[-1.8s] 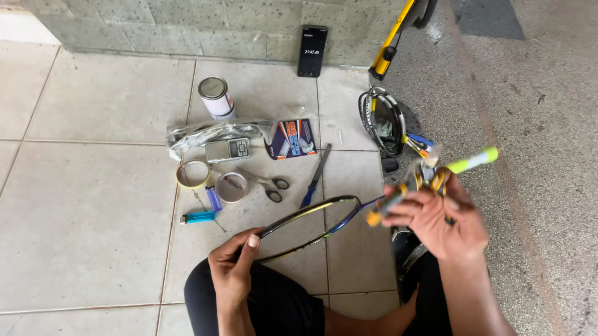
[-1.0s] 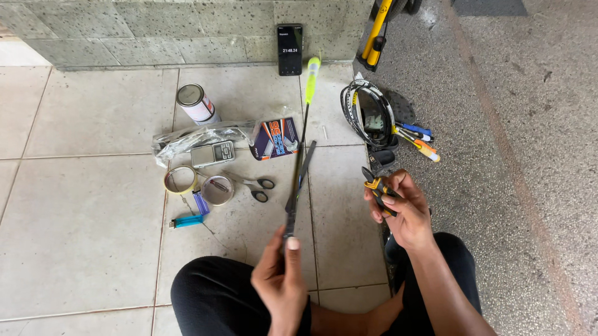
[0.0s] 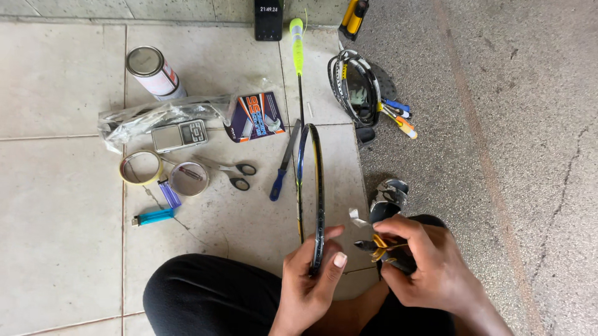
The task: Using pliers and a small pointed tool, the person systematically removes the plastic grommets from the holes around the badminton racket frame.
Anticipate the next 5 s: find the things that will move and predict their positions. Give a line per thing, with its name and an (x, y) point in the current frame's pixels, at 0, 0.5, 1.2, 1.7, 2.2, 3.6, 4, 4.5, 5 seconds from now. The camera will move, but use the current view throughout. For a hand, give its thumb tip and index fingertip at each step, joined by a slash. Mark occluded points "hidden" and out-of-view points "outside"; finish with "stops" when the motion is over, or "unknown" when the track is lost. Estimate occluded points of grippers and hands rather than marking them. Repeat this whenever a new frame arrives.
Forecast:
unstrung badminton racket with neon yellow grip: (304, 131) (303, 132) (334, 125) (341, 132) (338, 130) (322, 133) stops
yellow and black pliers: (385, 249) (395, 250) (442, 185) (449, 188) (450, 192) (396, 237) stops
left hand: (343, 255)/(343, 234) (344, 245)/(344, 237) (354, 262)/(344, 240) (369, 261)/(364, 233) (368, 260)/(366, 228) (362, 260)/(362, 227) (359, 261)/(358, 226) stops
right hand: (390, 259)/(380, 226) (381, 260)/(366, 229) (423, 182)/(431, 170) (423, 183)/(428, 180) (435, 185)/(430, 188) (408, 231)/(378, 219) (411, 234)/(376, 218) (406, 229)/(374, 219) (397, 239)/(365, 225)

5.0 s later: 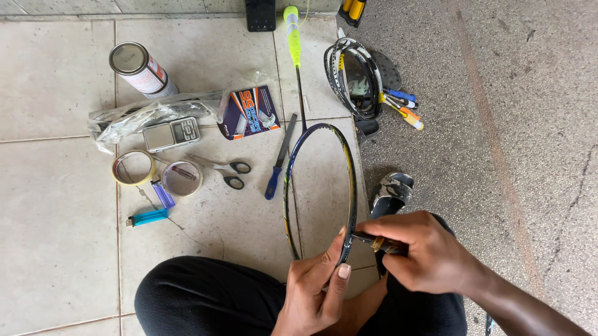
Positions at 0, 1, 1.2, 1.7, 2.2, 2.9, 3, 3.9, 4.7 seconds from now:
yellow and black pliers: (381, 244) (379, 242) (374, 243) (375, 241) (374, 239) (402, 223) (392, 234) (381, 236) (380, 234)
right hand: (388, 245)/(354, 230) (382, 251)/(353, 243) (378, 259)/(359, 257) (391, 237)/(360, 223) (385, 235)/(357, 223) (421, 226)/(391, 208) (413, 237)/(377, 217) (395, 232)/(363, 218) (393, 225)/(364, 217)

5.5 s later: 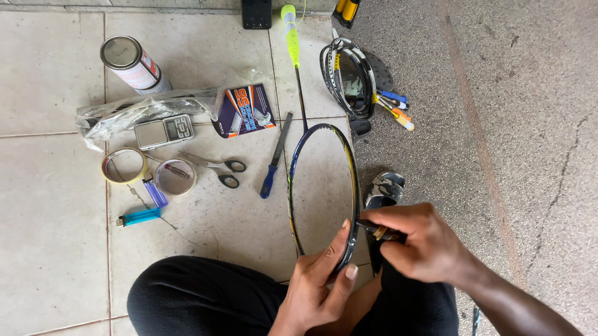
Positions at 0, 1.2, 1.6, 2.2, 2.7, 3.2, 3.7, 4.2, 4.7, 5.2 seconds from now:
unstrung badminton racket with neon yellow grip: (306, 132) (342, 115) (338, 118) (335, 118) (332, 119) (333, 119) (335, 115) (339, 117) (354, 117) (350, 119)
yellow and black pliers: (382, 231) (431, 243) (425, 244) (421, 243) (417, 245) (417, 244) (408, 237) (442, 207) (440, 251) (435, 254)
left hand: (351, 270)/(345, 225) (386, 258)/(390, 225) (384, 259)/(390, 227) (378, 259)/(385, 227) (378, 259)/(385, 227) (377, 261)/(386, 227) (377, 260)/(383, 227) (379, 257)/(382, 227) (398, 256)/(403, 228) (397, 256)/(402, 231)
right hand: (389, 238)/(359, 223) (451, 252)/(415, 220) (432, 244)/(408, 221) (439, 245)/(406, 223) (428, 238)/(404, 225) (432, 236)/(402, 225) (412, 246)/(383, 248) (458, 230)/(439, 189) (454, 252)/(429, 227) (439, 250)/(421, 229)

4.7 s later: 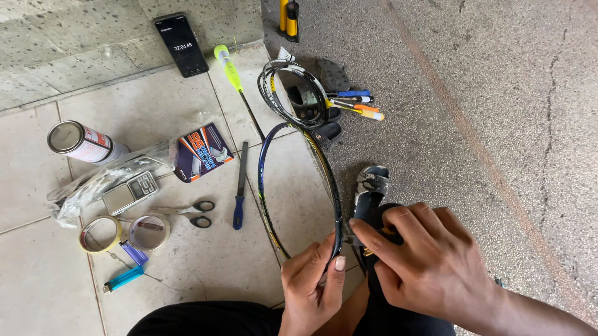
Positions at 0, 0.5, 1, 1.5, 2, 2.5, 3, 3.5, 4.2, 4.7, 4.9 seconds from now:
unstrung badminton racket with neon yellow grip: (265, 141) (264, 143) (261, 144) (258, 145) (258, 144) (252, 145) (253, 148) (258, 159) (226, 176) (230, 169) (230, 178)
yellow and black pliers: (371, 245) (369, 249) (365, 249) (361, 252) (360, 250) (360, 245) (358, 199) (333, 187) (295, 206) (302, 207) (301, 211)
left hand: (340, 259)/(338, 231) (340, 259)/(341, 233) (336, 261)/(340, 235) (333, 263)/(336, 236) (331, 262)/(336, 235) (328, 265)/(330, 235) (326, 267)/(334, 244) (320, 289)/(316, 263) (380, 300)/(362, 287) unknown
right hand: (386, 242)/(355, 225) (375, 243)/(351, 228) (378, 240)/(347, 232) (370, 240)/(340, 230) (370, 235)/(340, 231) (374, 263)/(362, 262) (366, 217)/(339, 191) (313, 192)/(301, 187) (279, 204)/(268, 198) (287, 208)/(277, 204) (289, 215)/(280, 213)

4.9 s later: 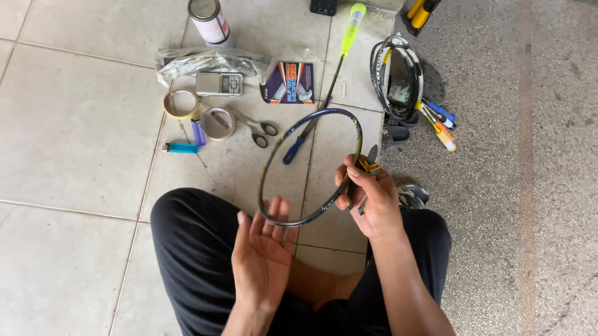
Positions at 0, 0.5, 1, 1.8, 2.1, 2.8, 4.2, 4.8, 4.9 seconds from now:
unstrung badminton racket with neon yellow grip: (324, 110) (339, 93) (386, 93) (534, 275) (526, 266) (522, 264) (522, 260) (516, 261) (515, 262)
yellow and black pliers: (365, 172) (379, 191) (375, 212) (369, 285) (361, 275) (362, 271) (370, 278) (356, 279) (359, 277)
left hand: (246, 218)/(268, 204) (262, 213)/(256, 182) (243, 187)/(269, 165) (376, 259)/(389, 254) (374, 262)/(386, 259) (374, 265)/(387, 263) (377, 277)/(391, 269) stops
right hand: (353, 169)/(346, 164) (366, 192)/(359, 184) (361, 212)/(359, 204) (364, 304)/(375, 270) (355, 294)/(365, 278) (355, 286)/(362, 277) (361, 283)/(373, 285) (345, 291)/(360, 291) (348, 287)/(359, 287)

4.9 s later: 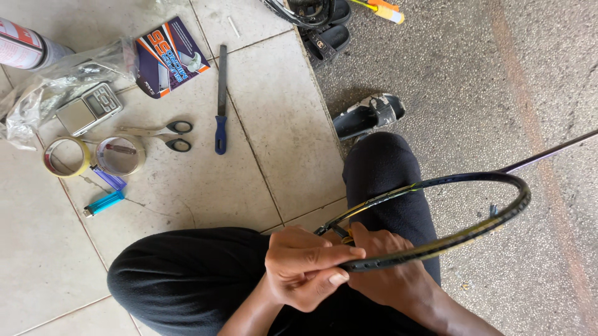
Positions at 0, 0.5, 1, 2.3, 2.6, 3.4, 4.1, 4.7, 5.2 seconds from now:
unstrung badminton racket with neon yellow grip: (495, 174) (503, 168) (503, 171) (367, 71) (361, 54) (353, 64) (393, 58) (379, 67) (356, 95)
yellow and black pliers: (348, 238) (352, 232) (349, 235) (398, 174) (391, 169) (392, 167) (395, 176) (408, 173) (398, 149)
left hand: (344, 270)/(357, 248) (333, 262)/(347, 240) (333, 259)/(347, 237) (214, 176)/(229, 150) (205, 173)/(221, 147) (225, 177)/(230, 147) (227, 197)/(226, 161) (218, 170)/(234, 147) (267, 85)/(280, 84)
right hand: (340, 256)/(353, 247) (354, 246)/(361, 245) (346, 260)/(365, 265) (359, 178)/(372, 146) (356, 167)/(370, 136) (365, 167)/(374, 134) (366, 172)/(385, 136) (388, 162)/(392, 144) (387, 149)/(384, 145)

